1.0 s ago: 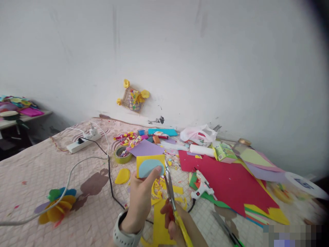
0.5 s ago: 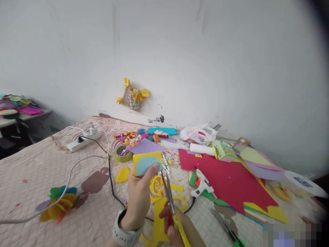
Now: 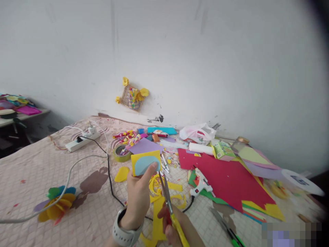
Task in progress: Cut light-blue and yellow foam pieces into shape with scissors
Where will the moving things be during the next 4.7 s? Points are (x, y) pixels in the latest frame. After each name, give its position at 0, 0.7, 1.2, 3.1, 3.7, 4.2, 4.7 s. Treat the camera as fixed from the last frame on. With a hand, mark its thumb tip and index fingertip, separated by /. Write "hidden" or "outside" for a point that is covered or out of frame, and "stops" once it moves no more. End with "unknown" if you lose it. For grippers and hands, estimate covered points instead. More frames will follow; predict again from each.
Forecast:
yellow-handled scissors: (171, 209) (166, 205) hidden (180, 198) (181, 198) (182, 197) (186, 199)
stacked light-blue and yellow foam pieces: (147, 164) (149, 166) (156, 170) (156, 171) (157, 171) stops
left hand: (154, 164)/(154, 166) (158, 168)/(157, 167) (164, 171)/(164, 175) (167, 172)/(164, 175) (167, 172)/(163, 175) (167, 173)/(165, 169) (170, 174)/(169, 170)
right hand: (168, 226)/(159, 223) (155, 222)/(154, 205) unknown

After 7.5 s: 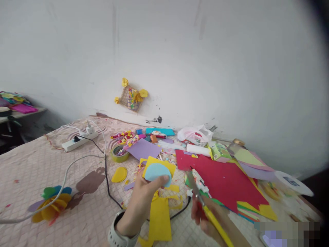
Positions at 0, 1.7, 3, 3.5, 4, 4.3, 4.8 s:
yellow-handled scissors: (203, 206) (176, 210) hidden hidden (183, 202) stops
left hand: (168, 176)/(166, 176) (159, 167)/(160, 167) (169, 176)/(169, 177) stops
right hand: (190, 218)/(194, 214) (171, 224)/(165, 221) unknown

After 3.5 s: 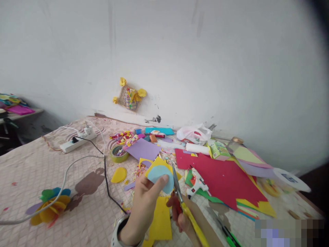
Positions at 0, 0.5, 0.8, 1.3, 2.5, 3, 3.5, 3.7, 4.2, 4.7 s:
yellow-handled scissors: hidden (183, 202) (183, 202) (183, 202) (186, 204) (186, 204) (187, 205) (187, 205) (189, 207) (192, 209)

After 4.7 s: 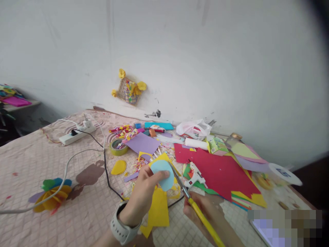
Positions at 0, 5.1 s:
yellow-handled scissors: (189, 199) (181, 196)
right hand: (177, 210)/(187, 213) (180, 213)/(169, 203)

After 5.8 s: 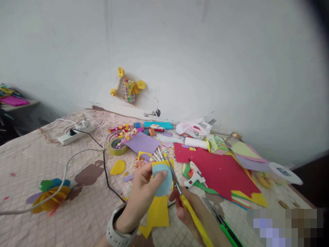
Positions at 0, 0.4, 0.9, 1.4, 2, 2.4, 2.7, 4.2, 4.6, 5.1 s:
yellow-handled scissors: (181, 196) (182, 196) (183, 196) (185, 197) (187, 197) (189, 199) (190, 200) (191, 203) stops
left hand: (168, 172)/(168, 174) (168, 171)/(168, 173) (169, 172)/(167, 175) (169, 172)/(167, 176) (169, 172)/(168, 176) (170, 175)/(168, 178) (170, 176)/(169, 179) (169, 179)/(166, 182) stops

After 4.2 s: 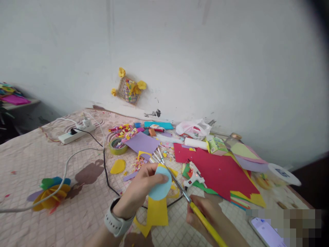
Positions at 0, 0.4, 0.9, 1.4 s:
yellow-handled scissors: (190, 202) (190, 202) (191, 202) (200, 212)
right hand: (182, 215)/(191, 219) (182, 216)/(192, 219) (183, 215)/(194, 220) (195, 228)/(193, 215)

